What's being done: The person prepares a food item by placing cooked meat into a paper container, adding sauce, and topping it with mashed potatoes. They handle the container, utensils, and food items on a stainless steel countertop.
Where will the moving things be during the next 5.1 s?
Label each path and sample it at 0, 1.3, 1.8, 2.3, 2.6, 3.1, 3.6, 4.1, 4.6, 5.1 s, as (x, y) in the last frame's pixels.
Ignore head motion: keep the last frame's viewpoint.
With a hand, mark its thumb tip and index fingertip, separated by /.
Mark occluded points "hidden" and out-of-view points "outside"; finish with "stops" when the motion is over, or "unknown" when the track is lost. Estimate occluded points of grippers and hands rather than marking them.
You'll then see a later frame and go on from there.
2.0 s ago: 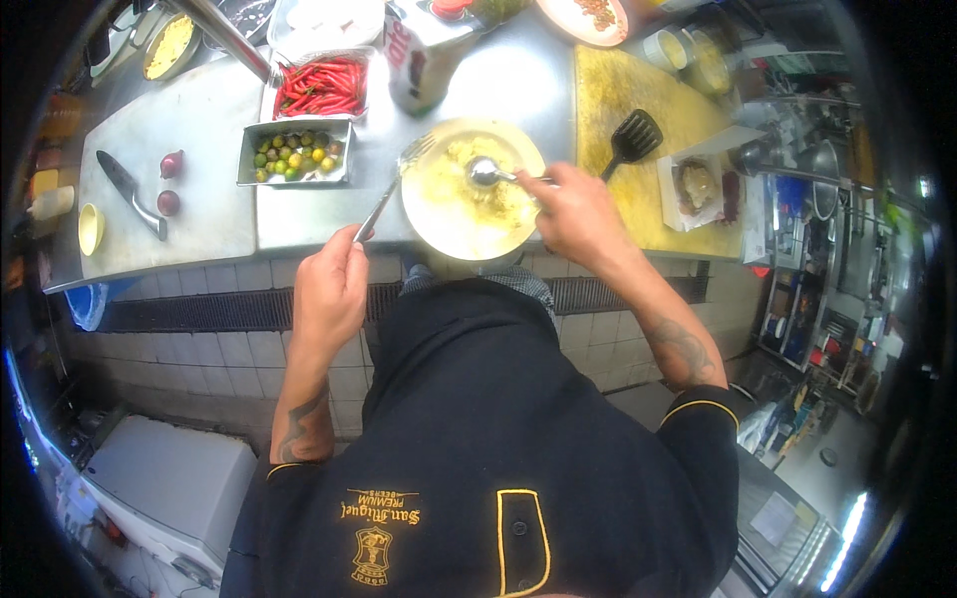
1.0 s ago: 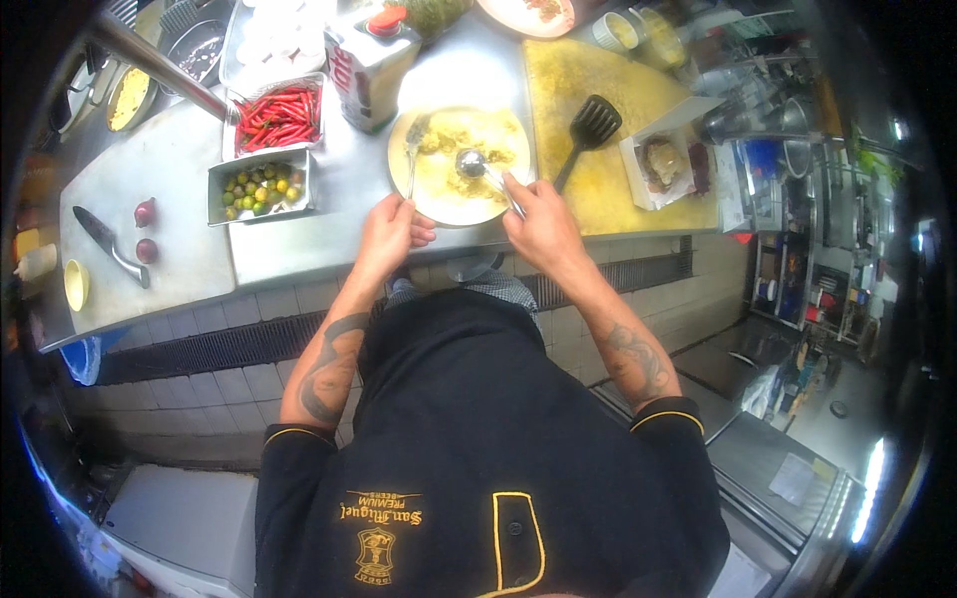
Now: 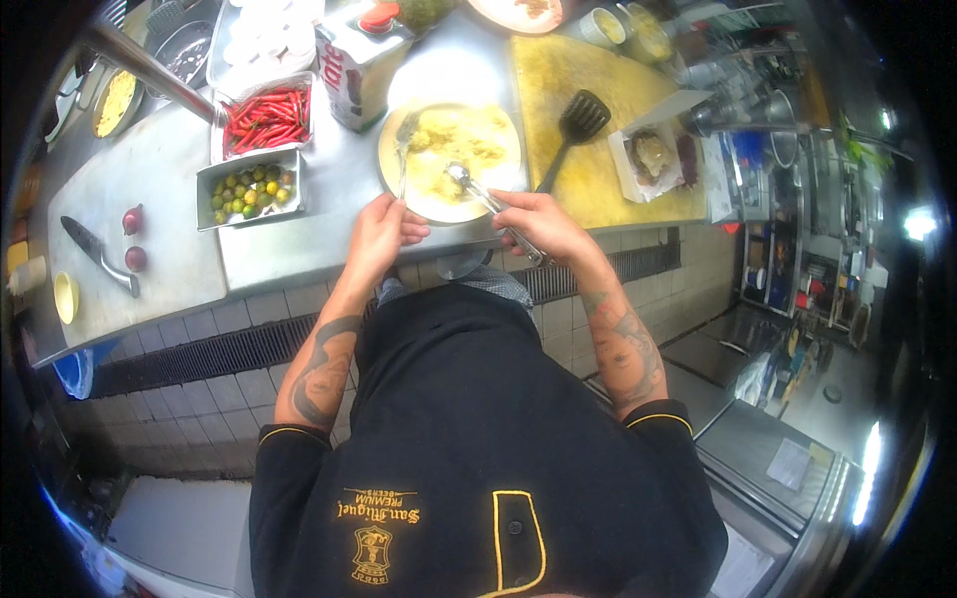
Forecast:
metal ice cream scoop: (486, 200) (665, 201) (646, 194) (633, 171) (628, 164) (627, 167) (629, 167) (626, 163) (608, 160) (473, 127)
metal fork: (402, 163) (370, 174) (358, 181) (369, 176) (370, 173) (372, 176) (368, 176) (372, 177) (392, 179) (410, 182)
left hand: (398, 201)/(413, 208) (320, 214)/(329, 215) (314, 222)/(318, 223) (324, 222)/(326, 222) (325, 222)/(327, 222) (327, 220)/(329, 220) (325, 218)/(326, 219) (328, 219)/(329, 218) (349, 207)/(347, 205) (391, 180)/(398, 180)
right hand: (498, 219)/(488, 198) (663, 228)/(654, 214) (652, 218)/(651, 205) (638, 193)/(644, 177) (633, 188)/(639, 175) (630, 189)/(637, 173) (630, 188)/(639, 175) (629, 186)/(638, 171) (624, 199)/(603, 179) (500, 148)/(488, 123)

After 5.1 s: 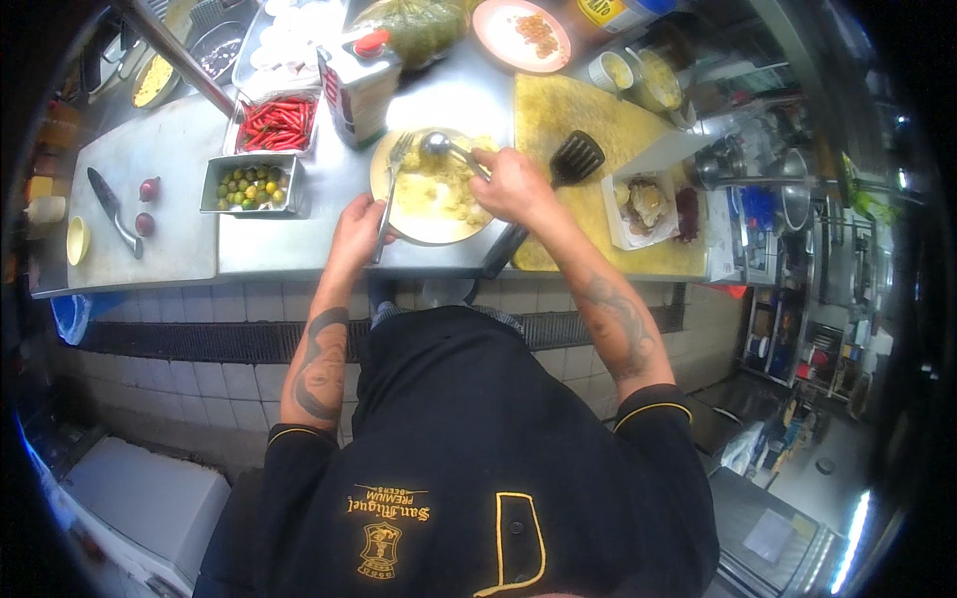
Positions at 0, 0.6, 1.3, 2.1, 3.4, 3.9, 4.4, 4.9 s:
metal ice cream scoop: (462, 157) (450, 240) (512, 212) (630, 242) (629, 239) (545, 208) (475, 196) (457, 238)
left hand: (381, 198)/(389, 200) (389, 212)/(401, 216) (388, 206)/(401, 211) (362, 208)/(370, 208) (360, 209)/(367, 209) (372, 210)/(381, 210) (385, 210)/(399, 211) (392, 211)/(407, 211)
right hand: (483, 179)/(478, 155) (464, 270)/(464, 236) (534, 235)/(524, 221) (627, 266)/(639, 251) (625, 264)/(638, 247) (570, 247)/(561, 219) (491, 225)/(495, 195) (476, 265)/(475, 254)

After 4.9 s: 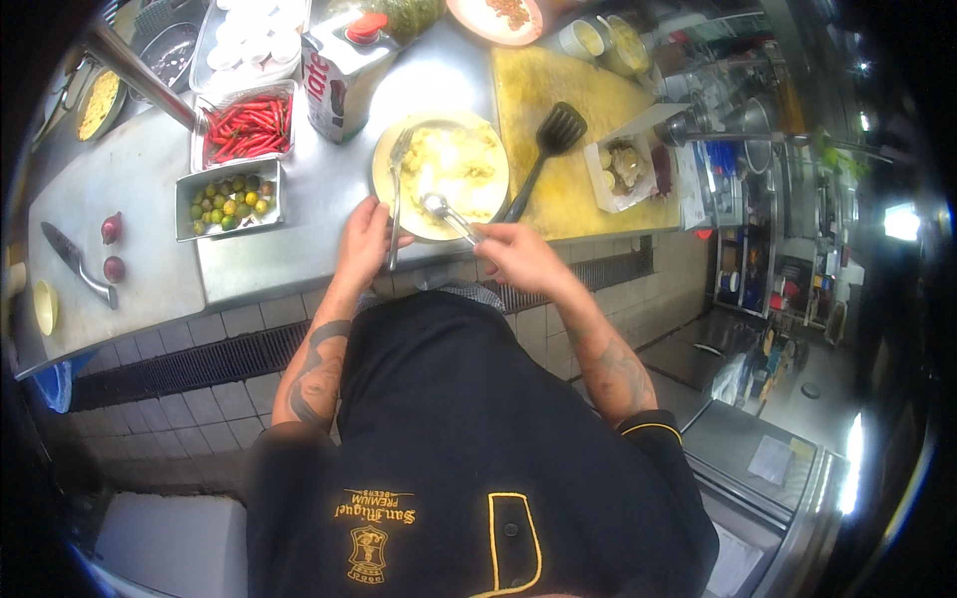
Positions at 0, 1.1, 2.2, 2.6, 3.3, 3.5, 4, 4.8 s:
metal ice cream scoop: (458, 221) (467, 233) (626, 182) (617, 185) (605, 181) (605, 181) (619, 174) (503, 177)
pale yellow plate of mashed potatoes: (440, 175) (440, 181) (402, 179) (403, 181) (407, 180) (409, 179) (418, 182) (441, 179)
left hand: (384, 203)/(397, 200) (382, 205)/(395, 203) (348, 208)/(352, 199) (352, 209)/(356, 199) (354, 208)/(358, 198) (356, 207)/(362, 198) (363, 208)/(368, 199) (383, 203)/(393, 197)
right hand: (483, 246)/(476, 235) (488, 254)/(478, 226) (629, 211)/(623, 194) (616, 211)/(626, 189) (602, 211)/(615, 188) (604, 210)/(617, 186) (620, 208)/(616, 189) (517, 206)/(519, 175)

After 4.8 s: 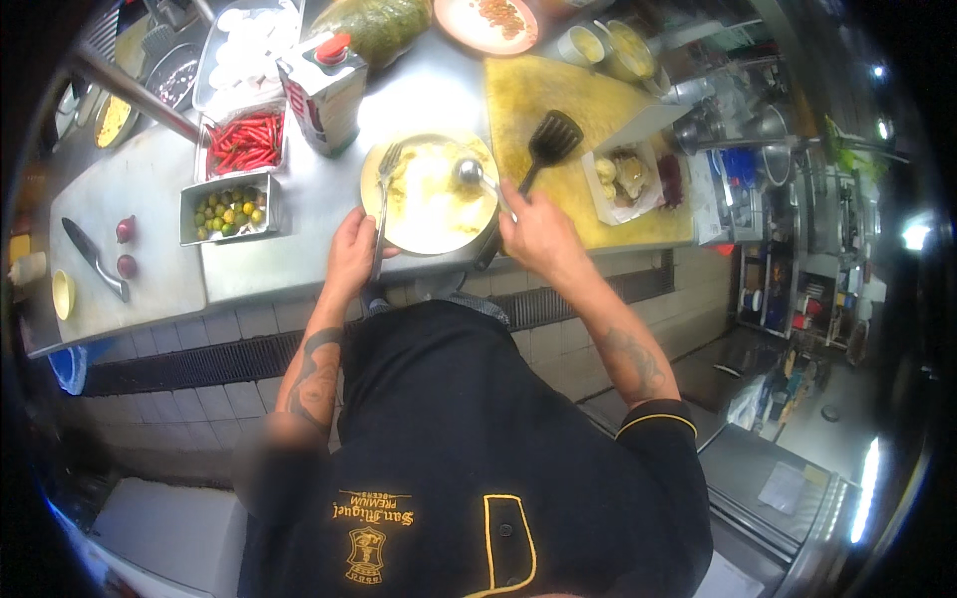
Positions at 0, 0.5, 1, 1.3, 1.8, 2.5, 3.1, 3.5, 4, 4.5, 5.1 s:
metal ice cream scoop: (490, 188) (491, 224) (447, 242) (506, 226) (467, 262) (481, 246) (522, 241) (636, 211) (612, 214) (608, 212) (624, 208)
pale yellow plate of mashed potatoes: (431, 191) (437, 194) (438, 198) (438, 196) (435, 194) (438, 192) (440, 193) (413, 194) (394, 193) (397, 192) (403, 191)
left hand: (373, 215)/(385, 209) (377, 213)/(390, 207) (377, 214)/(390, 210) (377, 213)/(392, 209) (382, 220)/(392, 212) (386, 208)/(392, 200) (376, 207)/(381, 202) (351, 212)/(358, 207) (339, 214)/(342, 208) (340, 214)/(343, 207) (347, 209)/(352, 203)
right hand: (504, 217)/(508, 186) (505, 231)/(493, 224) (466, 261)/(465, 228) (520, 236)/(511, 225) (476, 263)/(471, 259) (496, 263)/(487, 236) (549, 234)/(504, 244) (635, 243)/(625, 232) (611, 245)/(625, 226) (603, 246)/(622, 225) (616, 239)/(634, 219)

